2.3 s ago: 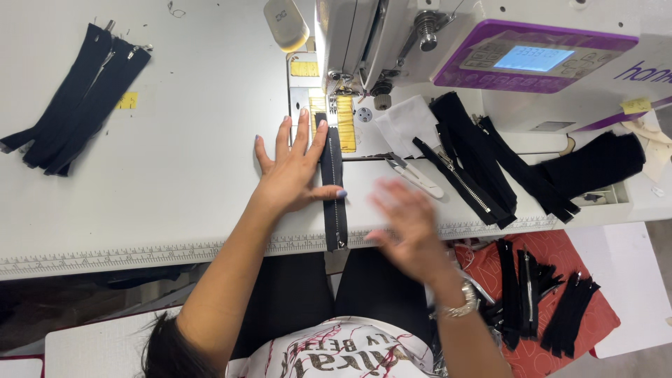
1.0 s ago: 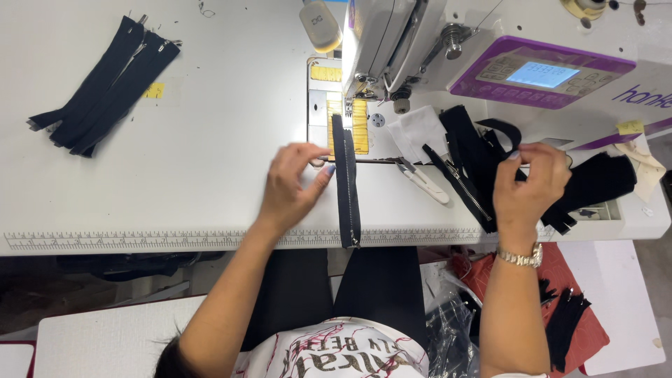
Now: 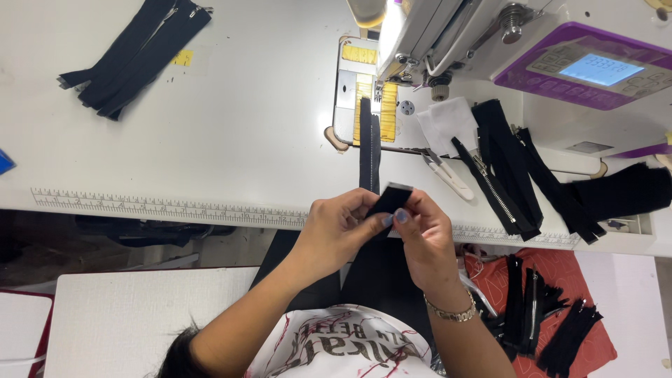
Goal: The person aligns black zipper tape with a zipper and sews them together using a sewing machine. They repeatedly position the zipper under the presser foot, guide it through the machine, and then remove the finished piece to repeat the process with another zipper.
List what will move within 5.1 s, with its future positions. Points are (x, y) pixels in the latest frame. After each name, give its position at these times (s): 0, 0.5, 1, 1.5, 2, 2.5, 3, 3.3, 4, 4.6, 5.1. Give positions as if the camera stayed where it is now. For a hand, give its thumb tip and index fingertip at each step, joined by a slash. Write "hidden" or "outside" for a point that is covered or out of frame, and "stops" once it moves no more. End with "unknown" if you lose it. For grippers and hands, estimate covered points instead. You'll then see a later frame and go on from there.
black fabric tape strip: (386, 206) (408, 215) (408, 228) (426, 246) (428, 221) (387, 206) (346, 213) (324, 207) (336, 206) (345, 205) (340, 220)
left hand: (388, 220)/(385, 213) (347, 229)/(350, 212) (387, 208)/(391, 208) (423, 260)/(415, 226) (419, 231)/(419, 216) (384, 176)/(383, 182) (313, 150)/(318, 146) (287, 126)/(298, 126) (317, 136)/(321, 135) (331, 143)/(333, 140) (332, 171)/(334, 157)
right hand: (396, 208)/(388, 196) (477, 199)/(475, 201) (413, 220)/(412, 211) (406, 252)/(420, 235) (418, 230)/(424, 232) (379, 225)/(392, 194) (354, 233)/(346, 225) (339, 251)/(332, 266) (338, 220)/(329, 219) (347, 209)/(347, 219) (344, 225)/(341, 234)

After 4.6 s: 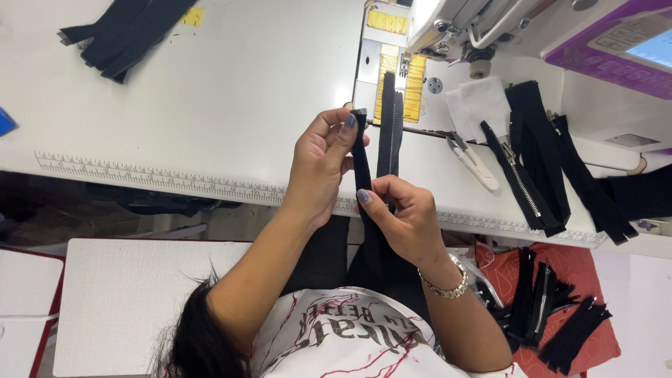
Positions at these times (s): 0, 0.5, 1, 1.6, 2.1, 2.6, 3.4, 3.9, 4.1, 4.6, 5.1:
black fabric tape strip: (364, 189) (359, 204) (352, 220) (354, 213) (353, 212) (354, 209) (400, 146) (400, 141) (400, 135) (397, 128) (397, 128)
left hand: (354, 119)/(355, 116) (352, 151)/(355, 135) (347, 165)/(335, 138) (346, 153)/(330, 132) (344, 153)/(327, 139) (349, 151)/(331, 140) (399, 88)/(395, 56) (401, 94)/(403, 56) (396, 77)/(395, 55) (387, 99)/(388, 93) (385, 90)/(393, 81)
right hand: (364, 193)/(363, 203) (360, 210)/(356, 219) (349, 230)/(348, 238) (353, 223)/(355, 227) (352, 222)/(354, 226) (354, 224)/(353, 227) (396, 143)/(398, 125) (395, 144)/(399, 113) stops

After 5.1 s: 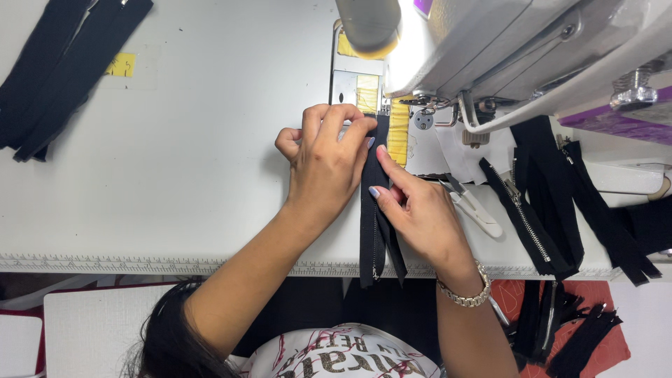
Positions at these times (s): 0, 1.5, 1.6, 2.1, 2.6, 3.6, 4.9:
black zipper with metal teeth: (369, 201) (371, 204) (371, 203) (374, 188) (374, 183) stops
black fabric tape strip: (379, 181) (381, 185) (381, 184) (382, 194) (379, 189) stops
left hand: (361, 139)/(370, 129) (359, 150)/(375, 137) (361, 151)/(376, 137) (360, 133)/(381, 118) (360, 132)/(380, 122) stops
right hand: (378, 192)/(379, 151) (378, 194)/(379, 150) (379, 194)/(381, 150) (381, 172)/(380, 131) (379, 167)/(381, 126) (378, 165)/(382, 122) (379, 162)/(378, 135)

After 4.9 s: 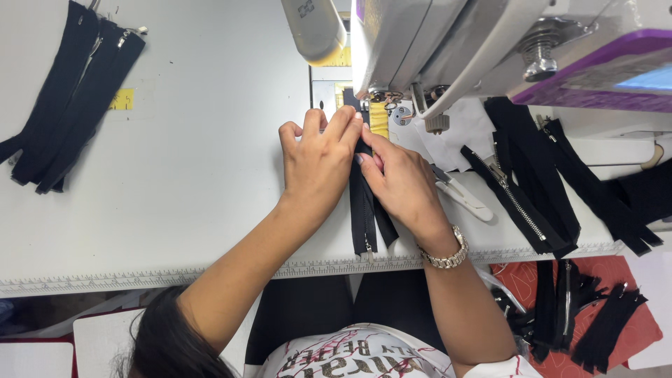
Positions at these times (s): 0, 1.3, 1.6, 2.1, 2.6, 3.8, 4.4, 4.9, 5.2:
black zipper with metal teeth: (359, 176) (356, 180) (351, 175) (352, 192) (352, 191) (354, 184) (356, 180) (359, 176) (364, 170)
left hand: (342, 140)/(356, 123) (380, 224)/(353, 170) (379, 241)/(346, 177) (375, 251)/(346, 188) (370, 251)/(358, 210) (355, 257)/(357, 235) (355, 253)/(360, 240) (357, 240)/(360, 223) (359, 184)/(347, 168)
right hand: (363, 159)/(360, 135) (378, 233)/(389, 182) (379, 258)/(396, 197) (375, 234)/(371, 229) (376, 235)/(376, 237) (373, 250)/(364, 254) (374, 247)/(365, 253) (374, 243)/(365, 250) (373, 241)/(364, 247)

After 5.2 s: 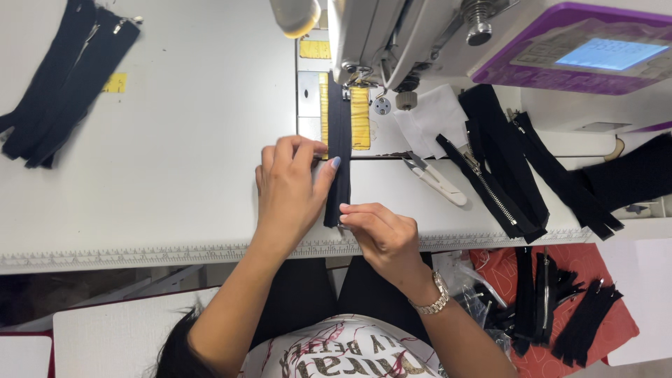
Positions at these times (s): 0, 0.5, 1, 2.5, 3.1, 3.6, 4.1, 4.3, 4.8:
left hand: (333, 163)/(323, 149) (331, 159)/(334, 131) (341, 113)/(344, 120) (326, 158)/(336, 142) (332, 152)/(337, 138) (336, 152)/(346, 141) (335, 153)/(337, 124) (333, 141)/(337, 121) (328, 119)/(338, 103)
right hand: (347, 216)/(337, 220) (352, 211)/(349, 215) (348, 202)/(342, 204) (351, 218)/(341, 222) (355, 220)/(344, 224) (355, 222)/(344, 224) (350, 214)/(342, 219) (350, 217)/(342, 222) (366, 214)/(360, 219)

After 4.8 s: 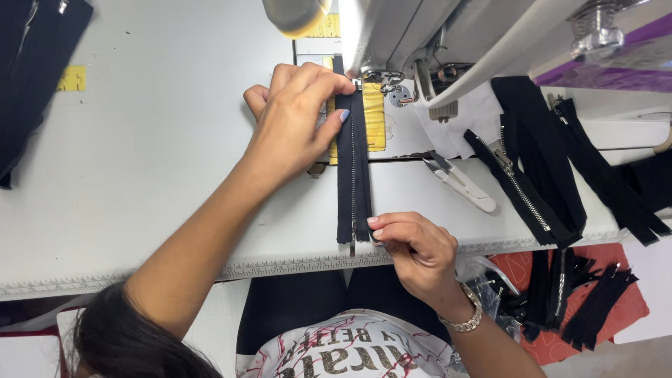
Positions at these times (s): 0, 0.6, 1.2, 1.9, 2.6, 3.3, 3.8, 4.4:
left hand: (337, 114)/(349, 95) (338, 106)/(340, 114) (342, 137)/(362, 112) (338, 124)/(334, 133) (340, 124)/(335, 133) (337, 139)/(354, 139) (326, 148)/(365, 136) (328, 143)/(363, 136)
right hand: (383, 230)/(377, 238) (374, 234)/(365, 236) (379, 232)/(360, 237) (378, 232)/(358, 238) (377, 232)/(362, 235) stops

